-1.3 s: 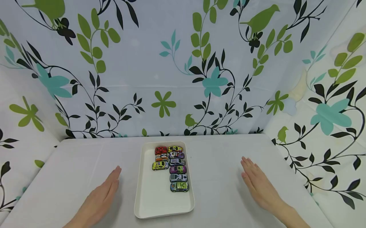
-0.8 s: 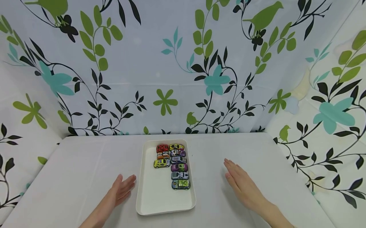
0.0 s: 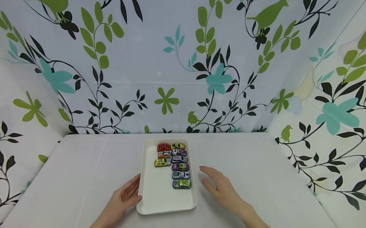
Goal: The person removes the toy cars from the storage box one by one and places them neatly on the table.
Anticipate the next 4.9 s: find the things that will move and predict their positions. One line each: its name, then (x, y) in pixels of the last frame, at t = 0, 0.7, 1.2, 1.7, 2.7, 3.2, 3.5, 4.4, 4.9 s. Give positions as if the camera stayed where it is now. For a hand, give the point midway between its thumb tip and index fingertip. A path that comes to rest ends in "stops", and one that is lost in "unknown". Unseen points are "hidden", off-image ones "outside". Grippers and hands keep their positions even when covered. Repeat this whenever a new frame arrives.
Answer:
green and gray toy car: (182, 184) (182, 184) (181, 185) (181, 186) (189, 169) (200, 162) (204, 162) (206, 160) (205, 156)
right hand: (197, 174) (179, 185) (177, 185) (178, 186) (186, 171) (196, 163) (200, 163) (203, 160) (204, 157)

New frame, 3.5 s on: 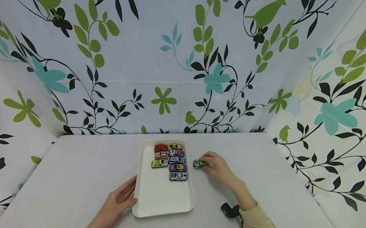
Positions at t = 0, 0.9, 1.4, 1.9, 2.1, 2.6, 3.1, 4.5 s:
green and gray toy car: (201, 163) (204, 161) (203, 157) (202, 153) stops
left hand: (135, 185) (135, 186) (136, 186) (135, 186) (135, 186) (135, 186) (136, 184) (138, 162)
right hand: (198, 164) (201, 161) (201, 157) (201, 153) (201, 152) (202, 149) (189, 161) (173, 179)

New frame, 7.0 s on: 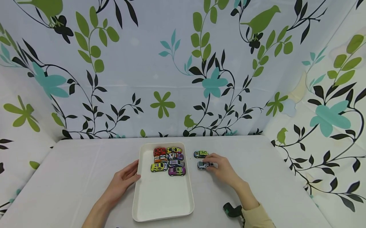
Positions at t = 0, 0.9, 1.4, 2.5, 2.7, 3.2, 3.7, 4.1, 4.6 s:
right hand: (201, 165) (202, 165) (202, 161) (203, 159) (203, 160) (199, 159) (189, 162) (181, 164) (172, 169)

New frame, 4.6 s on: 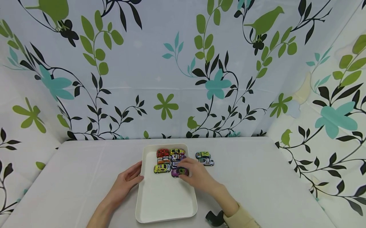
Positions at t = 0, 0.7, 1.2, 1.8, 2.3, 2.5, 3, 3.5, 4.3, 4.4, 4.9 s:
purple toy car with green roof: (180, 172) (180, 175) (180, 176) (178, 176) (183, 170) (186, 168) (198, 166) (206, 171) stops
right hand: (175, 171) (174, 174) (174, 176) (173, 176) (177, 170) (180, 168) (192, 167) (200, 170) (204, 171) (206, 171) (208, 169)

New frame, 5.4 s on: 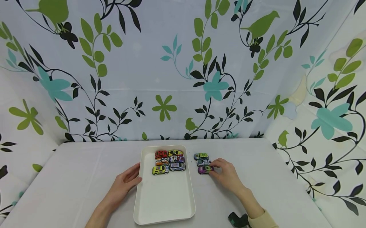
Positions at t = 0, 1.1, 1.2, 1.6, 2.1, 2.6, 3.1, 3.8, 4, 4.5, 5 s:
right hand: (206, 169) (206, 169) (206, 169) (205, 167) (197, 165) (187, 167) (177, 166) (172, 167) stops

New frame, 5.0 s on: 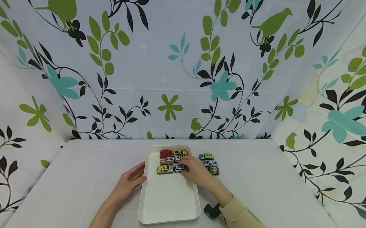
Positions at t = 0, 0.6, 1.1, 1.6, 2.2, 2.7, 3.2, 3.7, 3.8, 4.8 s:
silver and navy toy car: (182, 168) (182, 168) (182, 168) (181, 170) (184, 167) (193, 166) (200, 167) (209, 167) (211, 167) (227, 164)
right hand: (177, 168) (176, 168) (176, 168) (176, 169) (178, 168) (188, 167) (195, 167) (204, 167) (206, 167) (222, 163)

